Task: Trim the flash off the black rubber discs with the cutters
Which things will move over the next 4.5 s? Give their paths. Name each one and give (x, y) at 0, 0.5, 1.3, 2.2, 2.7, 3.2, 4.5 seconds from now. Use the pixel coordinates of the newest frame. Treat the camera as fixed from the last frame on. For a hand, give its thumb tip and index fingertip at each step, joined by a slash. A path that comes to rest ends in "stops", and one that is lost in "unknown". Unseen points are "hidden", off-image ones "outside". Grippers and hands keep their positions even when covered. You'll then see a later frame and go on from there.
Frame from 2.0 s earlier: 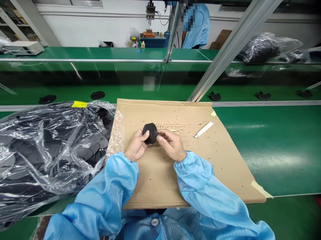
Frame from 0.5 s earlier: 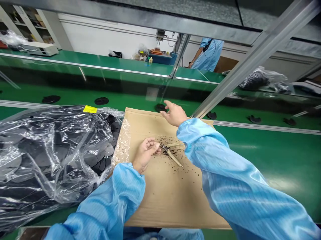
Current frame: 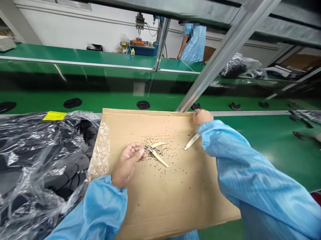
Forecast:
curved black rubber piece: (196, 107) (182, 118) (136, 159) (131, 150) (130, 150) (132, 151) (134, 160)
cream-handled cutters: (154, 151) (154, 151) (154, 148) (150, 150) (151, 150) (151, 150) (145, 161)
left hand: (143, 149)/(140, 145) (145, 151)/(142, 146) (137, 148)/(136, 145) (130, 144)/(130, 144) (132, 144)/(131, 144) (133, 145)/(130, 141) (138, 145)/(137, 145)

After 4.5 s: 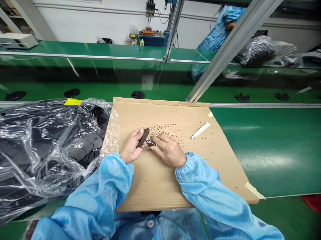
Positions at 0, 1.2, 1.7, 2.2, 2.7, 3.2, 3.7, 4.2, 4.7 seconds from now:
curved black rubber piece: (143, 137) (136, 133) (140, 135) (143, 138) (142, 131) (145, 132) stops
cream-handled cutters: (152, 143) (164, 134) stops
thin flat dark disc: hidden hidden (93, 138) (132, 128) (151, 133) (155, 135) (155, 137) (148, 136) (147, 135)
right hand: (152, 147)/(149, 138) (134, 128)/(130, 128) (94, 145)/(92, 136) (142, 131)/(131, 129) (162, 136)/(153, 136) (154, 135)/(158, 144) (153, 138)/(156, 145) (154, 140)/(148, 136) (155, 139)/(149, 134)

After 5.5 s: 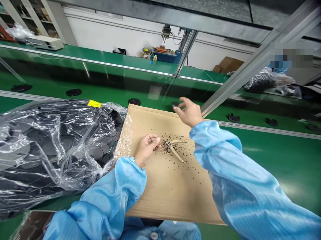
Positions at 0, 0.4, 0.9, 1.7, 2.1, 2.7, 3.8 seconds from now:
cream-handled cutters: (173, 147) (169, 144) (171, 140) (187, 136) (184, 136) (182, 137) (177, 137)
left hand: (161, 138)/(157, 137) (163, 139)/(158, 138) (162, 141)/(159, 140) (164, 144)/(158, 144) (162, 142)/(157, 144) (164, 144)/(158, 146) (166, 146)/(161, 142)
right hand: (174, 108)/(178, 101) (167, 144)/(169, 137) (172, 141)/(170, 137) (189, 137)/(186, 132) (186, 138)/(183, 133) (184, 138)/(181, 134) (180, 139)/(177, 135)

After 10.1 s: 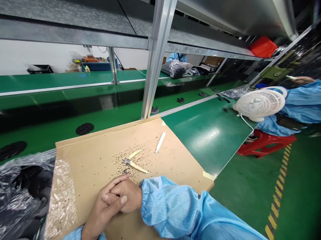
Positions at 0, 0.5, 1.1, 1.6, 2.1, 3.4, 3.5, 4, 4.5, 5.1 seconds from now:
curved black rubber piece: (155, 110) (155, 110) (155, 110) (155, 110) (155, 110) hidden hidden hidden hidden (82, 181)
left hand: (125, 195)/(125, 175) (124, 194)/(126, 175) (125, 196)/(126, 175) (125, 196)/(127, 174) (125, 196)/(126, 175) (124, 195)/(126, 174) (121, 193)/(124, 173) (121, 182)/(123, 173) (120, 179)/(121, 173) (95, 176)/(101, 165)
right hand: (101, 200)/(114, 207) (102, 198)/(114, 206) (102, 199)/(116, 206) (102, 197)/(116, 205) (103, 196)/(115, 206) (102, 196)/(114, 206) (102, 196)/(115, 202) (129, 115)/(129, 114) unknown

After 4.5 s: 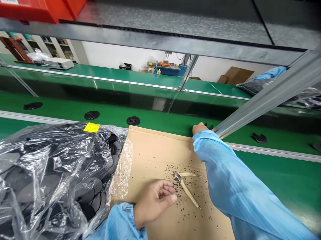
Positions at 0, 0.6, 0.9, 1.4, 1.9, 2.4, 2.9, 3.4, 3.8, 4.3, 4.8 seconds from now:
cream-handled cutters: (184, 181) (184, 181) (180, 179) (182, 177) (176, 186) (176, 187) (175, 186) (191, 189) (176, 189) (171, 187) (170, 188)
curved black rubber piece: hidden (154, 176) (154, 175) (158, 180) (159, 182) (158, 181) (159, 182) (164, 184) (158, 176) (162, 181) (163, 182)
left hand: (178, 198)/(174, 188) (158, 177)/(161, 168) (157, 176)/(157, 167) (161, 182)/(157, 176) (161, 185)/(157, 179) (161, 185)/(157, 179) (162, 185)/(158, 180) (165, 181)/(161, 173) (164, 182)/(163, 179) (160, 183)/(163, 171) (160, 184)/(163, 172)

